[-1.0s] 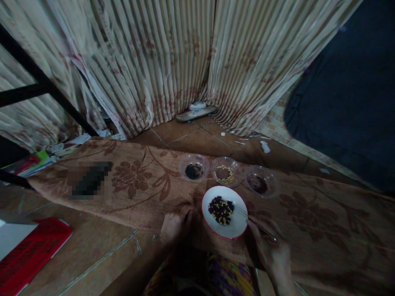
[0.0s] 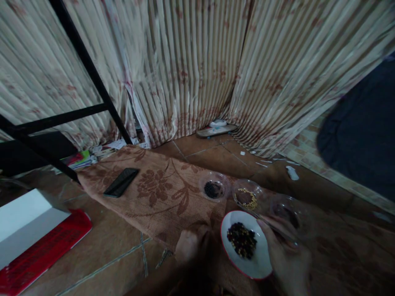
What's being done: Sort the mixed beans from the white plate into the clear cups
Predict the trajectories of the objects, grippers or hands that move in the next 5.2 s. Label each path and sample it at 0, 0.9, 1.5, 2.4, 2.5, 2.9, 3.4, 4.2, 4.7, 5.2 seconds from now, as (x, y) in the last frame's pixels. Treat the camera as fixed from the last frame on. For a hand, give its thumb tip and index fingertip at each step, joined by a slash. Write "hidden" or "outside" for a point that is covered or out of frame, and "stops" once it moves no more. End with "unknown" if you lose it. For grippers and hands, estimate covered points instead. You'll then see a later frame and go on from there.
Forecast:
metal tweezers: (276, 230) (295, 267) (283, 267) (280, 267) (280, 267) (282, 268) (329, 241) (303, 253) (297, 249) (299, 250)
right hand: (261, 222)/(259, 221) (288, 265)/(289, 262) (282, 270)/(275, 262) (278, 267)/(272, 260) (279, 267)/(272, 260) (279, 268)/(273, 261) (326, 240)/(317, 237) (293, 244)/(288, 241) (289, 240)/(285, 236) (290, 241)/(288, 238)

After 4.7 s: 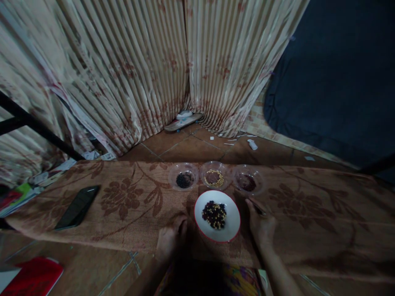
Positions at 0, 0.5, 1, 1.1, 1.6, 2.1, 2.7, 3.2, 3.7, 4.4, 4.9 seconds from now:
metal tweezers: (256, 206) (257, 206) (258, 208) (259, 208) (272, 195) (223, 274) (191, 212) (199, 202) (209, 206) (204, 203) (203, 203)
left hand: (184, 223)/(187, 220) (184, 223)/(188, 221) (184, 222)/(188, 221) (184, 222)/(188, 221) (184, 222)/(188, 220) (202, 251)/(216, 242) (199, 210)/(202, 212) (207, 204)/(207, 199) (215, 207)/(221, 205) (213, 205)/(212, 202) (212, 205)/(211, 202)
right hand: (249, 202)/(248, 200) (250, 202)/(250, 200) (250, 201)/(250, 202) (251, 202)/(250, 203) (269, 193)/(268, 191) (213, 260)/(203, 250) (271, 223)/(267, 220) (263, 223)/(259, 220) stops

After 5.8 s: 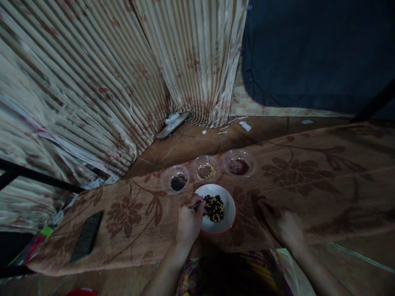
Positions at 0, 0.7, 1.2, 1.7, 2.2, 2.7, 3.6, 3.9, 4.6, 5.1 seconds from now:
metal tweezers: (197, 204) (195, 204) (197, 204) (197, 204) (193, 203) (164, 187) (196, 200) stops
left hand: (204, 202)/(205, 200) (203, 203)/(204, 202) (203, 203)/(204, 201) (203, 203)/(205, 201) (201, 202)/(202, 201) (172, 183)/(170, 183) (203, 200)/(205, 196) stops

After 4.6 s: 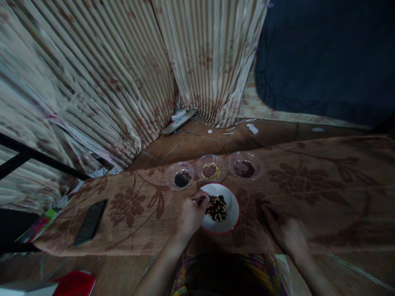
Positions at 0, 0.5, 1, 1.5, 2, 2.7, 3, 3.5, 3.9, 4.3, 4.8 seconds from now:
metal tweezers: (201, 198) (199, 199) (203, 200) (204, 201) (204, 200) (200, 200) (187, 195) (162, 184) (184, 199) (193, 202) (194, 203)
left hand: (208, 199)/(210, 196) (207, 199)/(208, 197) (208, 201)/(211, 198) (210, 202)/(213, 200) (209, 202)/(214, 200) (208, 200)/(210, 200) (197, 193)/(197, 193) (173, 180)/(172, 181) (194, 199)/(196, 199) (202, 202)/(204, 204) (203, 203)/(205, 204)

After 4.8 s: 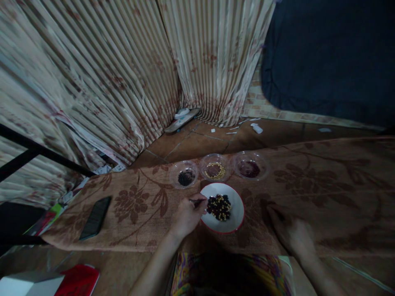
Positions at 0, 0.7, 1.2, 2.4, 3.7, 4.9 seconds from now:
metal tweezers: (199, 201) (199, 200) (199, 200) (165, 180) (199, 203) (199, 204)
left hand: (207, 202)/(209, 203) (206, 201)/(209, 201) (206, 201)/(209, 202) (173, 178)/(173, 179) (206, 206)/(209, 205) (206, 205)/(208, 207)

